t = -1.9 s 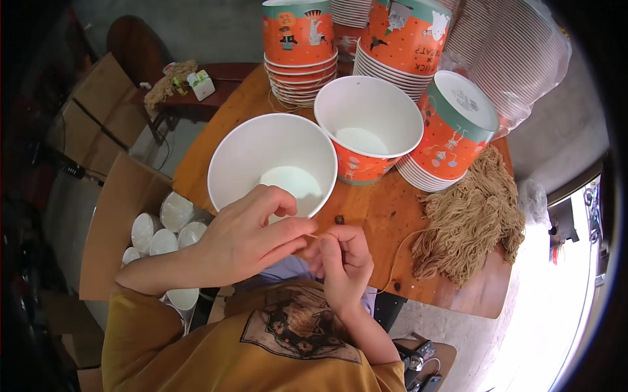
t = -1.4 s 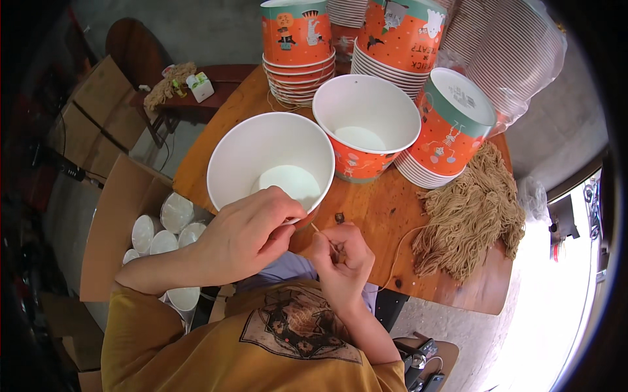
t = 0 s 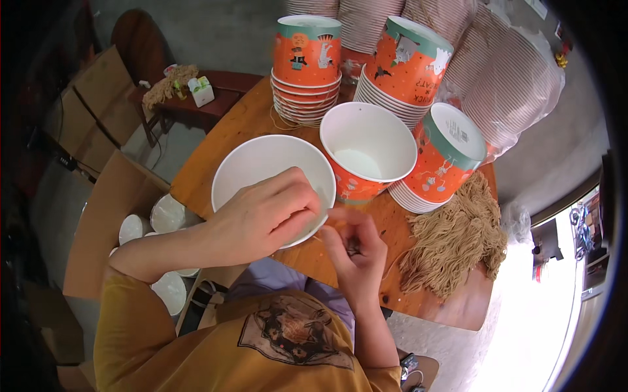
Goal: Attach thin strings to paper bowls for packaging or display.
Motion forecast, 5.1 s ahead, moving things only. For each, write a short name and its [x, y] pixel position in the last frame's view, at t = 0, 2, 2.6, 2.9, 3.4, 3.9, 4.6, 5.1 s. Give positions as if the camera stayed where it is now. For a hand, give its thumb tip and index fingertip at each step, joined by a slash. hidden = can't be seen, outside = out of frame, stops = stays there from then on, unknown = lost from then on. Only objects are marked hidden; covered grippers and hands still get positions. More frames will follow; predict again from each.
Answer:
orange paper bowl with white inside: [273, 186] [289, 194] [291, 201] stops
thin twine string: [328, 214] [360, 233] [333, 235] [342, 230] [336, 232] [338, 235] [347, 237] [344, 241]
left hand: [305, 217]/[309, 211] [349, 231]/[343, 239] [337, 229]/[345, 227] [333, 235]/[347, 216] [326, 237]/[345, 218] [325, 236]/[323, 226] [340, 243]/[348, 217] [337, 244]/[347, 212]
right hand: [325, 230]/[331, 224] [383, 224]/[387, 217] [338, 245]/[348, 240] [348, 233]/[358, 226] [344, 236]/[351, 233] [341, 243]/[350, 240] [351, 243]/[361, 239] [351, 241]/[353, 234]

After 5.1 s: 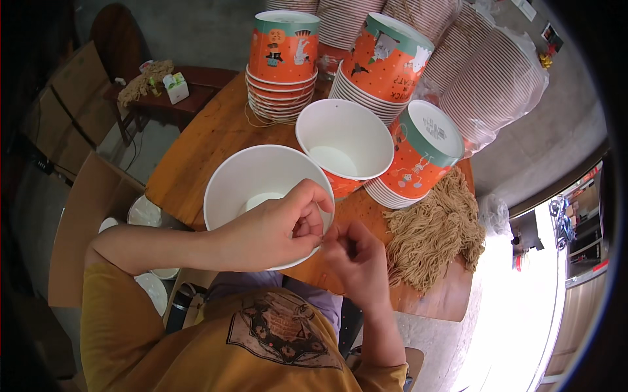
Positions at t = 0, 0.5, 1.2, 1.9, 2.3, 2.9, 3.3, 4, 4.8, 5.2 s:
orange paper bowl with white inside: [268, 201] [268, 201] [268, 201] [268, 201] [268, 201] [267, 203] [263, 190] [250, 179] [247, 182] [244, 176]
thin twine string: [323, 240] [324, 241] [325, 243] [326, 251] [322, 252] [315, 247] [263, 233] [299, 254] [241, 206] [237, 178]
left hand: [316, 244]/[324, 212] [316, 243]/[324, 215] [314, 248]/[325, 221] [308, 247]/[308, 240] [309, 248]/[309, 241] [286, 274]/[283, 254] [229, 251]/[241, 243] [234, 234]/[243, 231] [205, 246]/[213, 232] [188, 197]/[192, 186]
right hand: [329, 240]/[331, 233] [331, 245]/[329, 239] [333, 242]/[331, 240] [334, 255]/[343, 241] [321, 259]/[333, 254] [326, 262]/[333, 253] [281, 224]/[283, 216] [258, 203]/[262, 204] [251, 196]/[260, 194] [277, 163]/[269, 166]

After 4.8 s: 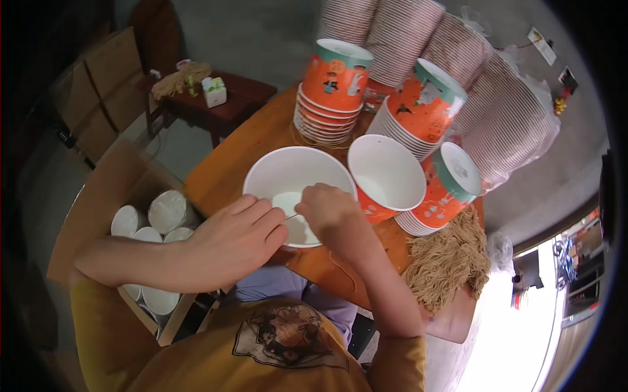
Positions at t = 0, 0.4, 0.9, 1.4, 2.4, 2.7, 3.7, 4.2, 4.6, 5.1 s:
orange paper bowl with white inside: [299, 196] [294, 190] [257, 200] [278, 192] [288, 201] stops
thin twine string: [292, 217] [296, 191] [310, 198] [321, 204] [269, 191] [272, 189] [323, 185] [330, 204] [332, 204] [328, 214]
left hand: [255, 250]/[268, 237] [240, 202]/[247, 192] [243, 148]/[242, 138] [299, 224]/[301, 191] [258, 158]/[265, 151] [263, 155]/[267, 152] [348, 289]/[358, 258] [354, 291]/[358, 284] [315, 284]/[313, 294] [304, 288]/[295, 300]
right hand: [299, 210]/[307, 208] [337, 183]/[328, 185] [408, 220]/[398, 219] [382, 227]/[374, 223] [270, 173]/[276, 186] [278, 172]/[282, 186] [404, 232]/[394, 218] [386, 250]/[377, 239] [356, 261]/[354, 245] [308, 292]/[310, 278]

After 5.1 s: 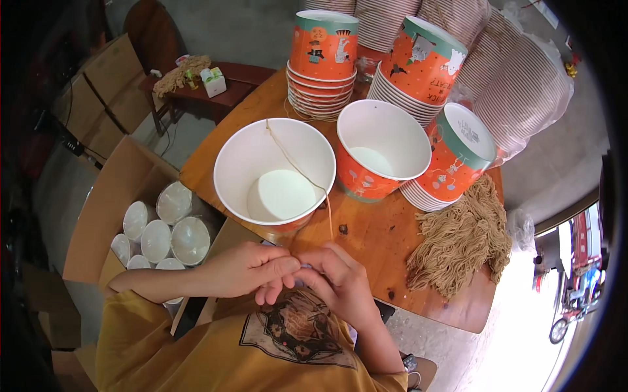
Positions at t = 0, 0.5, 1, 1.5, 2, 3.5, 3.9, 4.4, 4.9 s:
orange paper bowl with white inside: [275, 174] [278, 172] [276, 156] [278, 154] [279, 153] [283, 144] [264, 170] [278, 171] [278, 171]
thin twine string: [320, 187] [322, 179] [323, 154] [321, 159] [322, 158] [318, 144] [316, 165] [324, 164] [270, 155]
left hand: [294, 269]/[286, 284] [275, 223]/[279, 213] [286, 203]/[285, 196] [295, 198]/[298, 185] [298, 197]/[305, 182] [306, 170]/[305, 170] [305, 202]/[309, 192] [311, 178]/[315, 186] [326, 200]/[329, 200]
right hand: [300, 274]/[301, 259] [317, 241]/[318, 238] [291, 235]/[294, 229] [308, 211]/[309, 214] [314, 201]/[312, 206] [309, 184]/[310, 183] [307, 188]/[303, 191] [332, 204]/[330, 190] [342, 188]/[337, 177]

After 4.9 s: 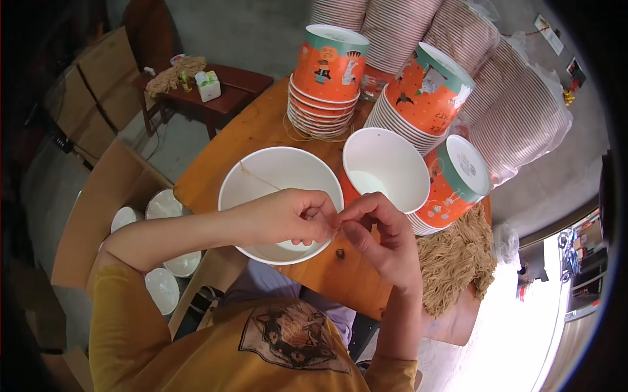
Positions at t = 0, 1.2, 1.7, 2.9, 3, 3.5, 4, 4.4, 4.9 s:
thin twine string: [275, 187] [287, 190] [283, 188] [286, 191] [286, 190] [296, 187] [281, 192] stops
left hand: [329, 233]/[331, 232] [336, 233]/[336, 235] [329, 233]/[335, 233] [345, 221]/[338, 234] [342, 228]/[334, 233] [322, 241]/[331, 227] [323, 236]/[332, 222] [332, 232]/[329, 234] [328, 240]/[324, 238]
right hand: [346, 224]/[343, 215] [330, 253]/[337, 242] [332, 255]/[334, 241] [338, 248]/[337, 239] [337, 250]/[339, 240] [341, 245]/[342, 235] [337, 238]/[341, 235] stops

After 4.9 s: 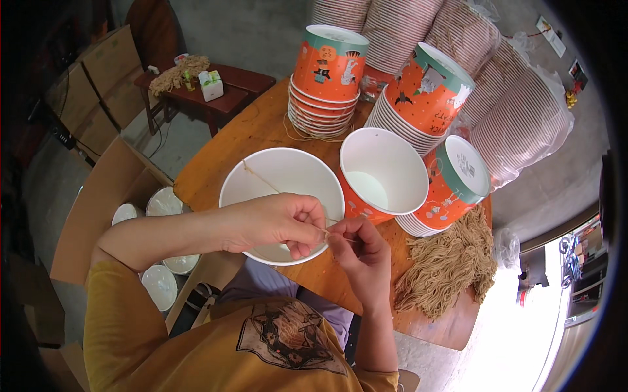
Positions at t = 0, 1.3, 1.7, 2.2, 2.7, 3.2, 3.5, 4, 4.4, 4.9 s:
thin twine string: [276, 189] [321, 225] [280, 192] stops
left hand: [323, 238]/[319, 237] [309, 225]/[314, 218] [314, 239]/[312, 230] [318, 235]/[315, 234] [322, 232]/[319, 233] [325, 234]/[327, 223] [327, 234]/[334, 212] [331, 230]/[335, 207] [331, 232]/[335, 204] [330, 238]/[338, 209]
right hand: [334, 236]/[335, 232] [327, 235]/[333, 235] [325, 234]/[331, 234] [325, 236]/[332, 235] [325, 236]/[332, 233] [335, 235]/[342, 233] [339, 232]/[345, 230] [347, 239]/[351, 230] [349, 238]/[348, 229] [337, 240]/[347, 233]

